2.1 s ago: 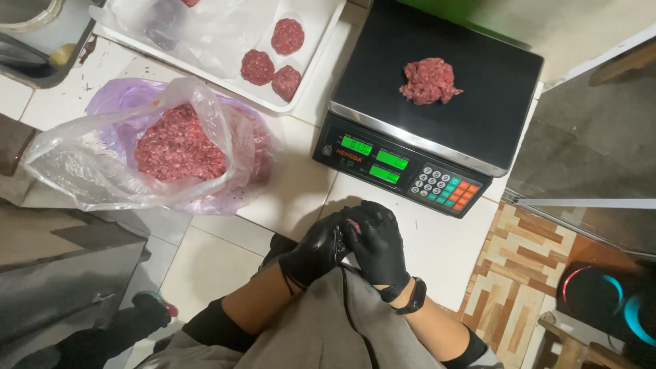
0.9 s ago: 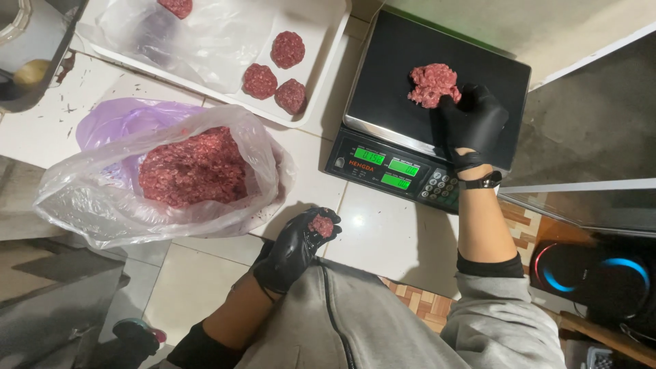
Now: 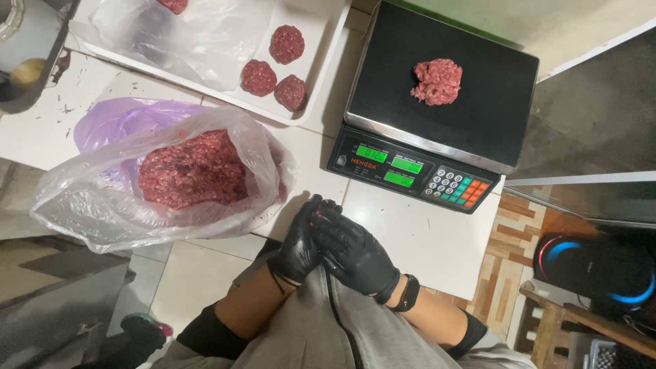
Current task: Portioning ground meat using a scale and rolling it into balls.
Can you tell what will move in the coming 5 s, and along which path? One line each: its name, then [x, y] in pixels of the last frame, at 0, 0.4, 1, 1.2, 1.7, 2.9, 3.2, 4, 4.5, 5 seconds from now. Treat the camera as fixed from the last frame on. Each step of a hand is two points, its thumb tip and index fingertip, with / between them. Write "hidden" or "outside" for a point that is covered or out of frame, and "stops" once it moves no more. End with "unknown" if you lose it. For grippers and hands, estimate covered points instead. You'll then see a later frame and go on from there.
ground meat portion: [437, 82] [437, 82] [437, 82] [437, 82] [437, 82] [437, 82] [437, 82] [455, 76] [445, 122] [436, 219]
small lump of ground meat: [321, 215] [316, 225] [309, 229] [307, 229] [323, 230] hidden hidden hidden hidden hidden
left hand: [309, 203]/[329, 203] [310, 207]/[317, 212] [300, 212]/[306, 214] [298, 213]/[303, 215] [314, 211]/[323, 213] [175, 175]/[188, 178] [171, 179]/[166, 169] [463, 96]/[476, 52] [474, 114]/[462, 106] [427, 197]/[447, 192]
right hand: [324, 254]/[317, 232] [434, 125]/[440, 112] [405, 100]/[413, 95] [418, 98]/[424, 96] [372, 203]/[376, 193] [342, 218]/[333, 219] [348, 223]/[339, 225] [438, 256]/[433, 256] [470, 243]/[463, 238] [435, 214]/[453, 193]

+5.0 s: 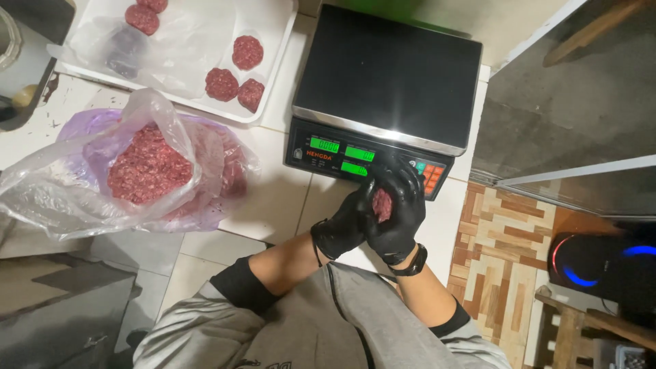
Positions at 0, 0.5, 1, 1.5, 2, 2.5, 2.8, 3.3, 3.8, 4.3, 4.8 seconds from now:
ground meat portion: [382, 205] [374, 212] [324, 226] [329, 248] [336, 240] [316, 232] [284, 232] [270, 104] [189, 81] stops
ground meat ball: [247, 52] [247, 52] [247, 52] [247, 52] [247, 52] [247, 52] [247, 52] [247, 52] [247, 52] [239, 52] [273, 179]
left hand: [376, 185]/[400, 180] [352, 185]/[368, 187] [321, 185]/[340, 183] [314, 195]/[337, 192] [304, 198]/[333, 188] [287, 190]/[315, 183] [268, 191]/[293, 177] [251, 206]/[276, 200] [227, 195]/[249, 192] [226, 196]/[247, 194] [271, 191]/[296, 193]
right hand: [367, 198]/[378, 175] [357, 200]/[355, 201] [304, 219]/[309, 202] [332, 219]/[322, 228] [308, 230]/[307, 230] [298, 222]/[298, 216] [256, 240]/[257, 216] [267, 82]/[253, 91] [183, 85]/[175, 70] [246, 67]/[239, 39] [266, 195]/[264, 169]

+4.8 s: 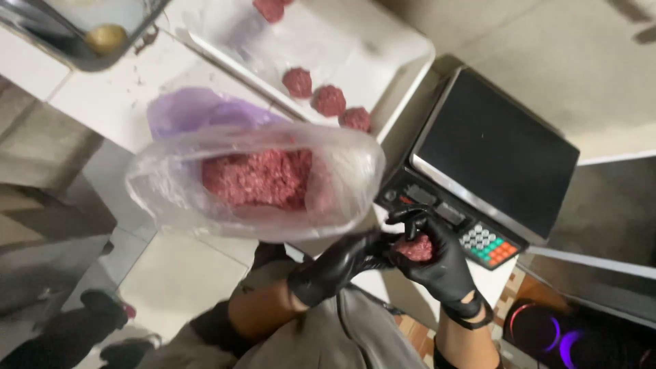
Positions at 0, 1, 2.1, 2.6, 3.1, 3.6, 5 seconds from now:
ground meat ball: [414, 248] [468, 362] [457, 356] [442, 356] [458, 347] [476, 350] [458, 354]
left hand: [378, 246]/[399, 254] [454, 301]/[473, 306] [455, 312]/[480, 319] [451, 318]/[467, 329] [453, 316]/[476, 318] [484, 350]/[494, 331] [460, 328]/[477, 320]
right hand: [393, 257]/[400, 232] [454, 349]/[462, 348] [451, 347]/[463, 348] [467, 366]/[466, 351] [480, 359]/[481, 336] [486, 358]/[495, 330] outside/[476, 352]

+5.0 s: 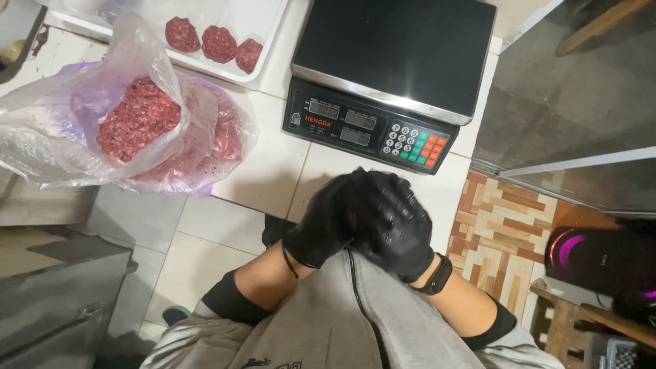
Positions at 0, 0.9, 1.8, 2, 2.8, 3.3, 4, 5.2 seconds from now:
ground meat ball: [356, 218] [351, 226] [365, 233] [369, 235] [362, 222] [357, 214] hidden hidden
left hand: [363, 196]/[387, 186] [364, 206]/[387, 203] [369, 211]/[378, 192] [346, 197]/[373, 183] [345, 192]/[377, 192] [348, 206]/[369, 195] [332, 199]/[353, 185] [361, 211]/[368, 191]
right hand: [350, 234]/[343, 200] [345, 235]/[337, 207] [348, 234]/[341, 211] [349, 253]/[343, 226] [353, 216]/[358, 186] [336, 231]/[332, 207] [318, 225]/[309, 194] [335, 219]/[325, 190]

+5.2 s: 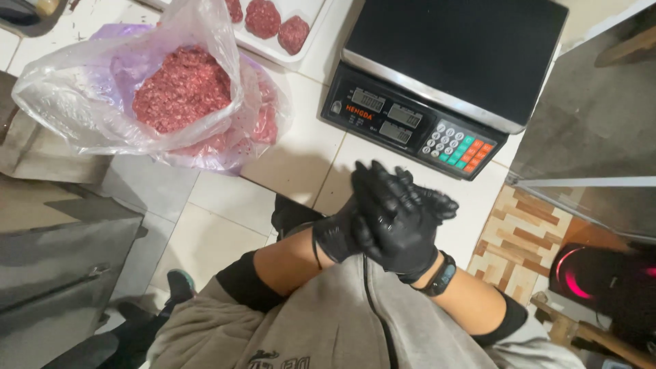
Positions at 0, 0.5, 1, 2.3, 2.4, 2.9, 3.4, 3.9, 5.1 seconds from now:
ground meat ball: hidden hidden hidden hidden hidden [360, 213] [367, 205] [373, 197] [334, 129]
left hand: [388, 207]/[397, 188] [372, 174]/[406, 175] [373, 209]/[375, 185] [376, 202]/[405, 200] [372, 199]/[403, 194] [356, 179]/[385, 171] [372, 180]/[399, 180] [356, 163]/[387, 160] [283, 119]/[309, 109]
right hand: [366, 214]/[360, 182] [367, 212]/[362, 178] [356, 225]/[351, 188] [360, 240]/[357, 204] [363, 234]/[356, 205] [353, 225]/[342, 190] [340, 228]/[337, 197] [341, 226]/[347, 160] [342, 106]/[323, 103]

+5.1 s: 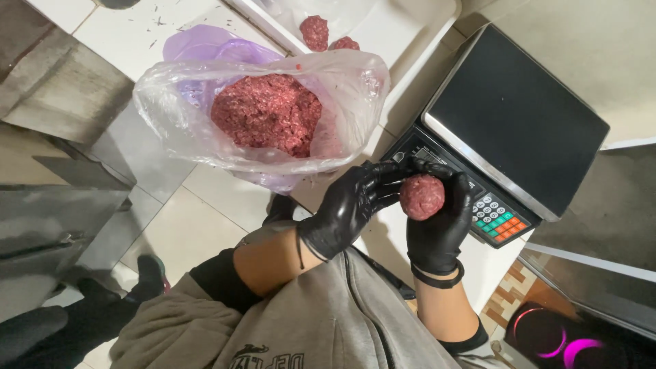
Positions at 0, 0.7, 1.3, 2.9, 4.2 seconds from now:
ground meat ball: [422, 197] [369, 203] [421, 38] outside outside
ground meat ball: [344, 45] [344, 45] [344, 45] [357, 57] [442, 283]
left hand: [370, 168]/[398, 167] [366, 159]/[383, 163] [265, 196]/[296, 205] [182, 228]/[211, 224] [495, 276]/[514, 262]
right hand: [443, 182]/[423, 171] [389, 184]/[364, 185] [445, 9]/[420, 6] [340, 63]/[344, 34] [449, 286]/[474, 276]

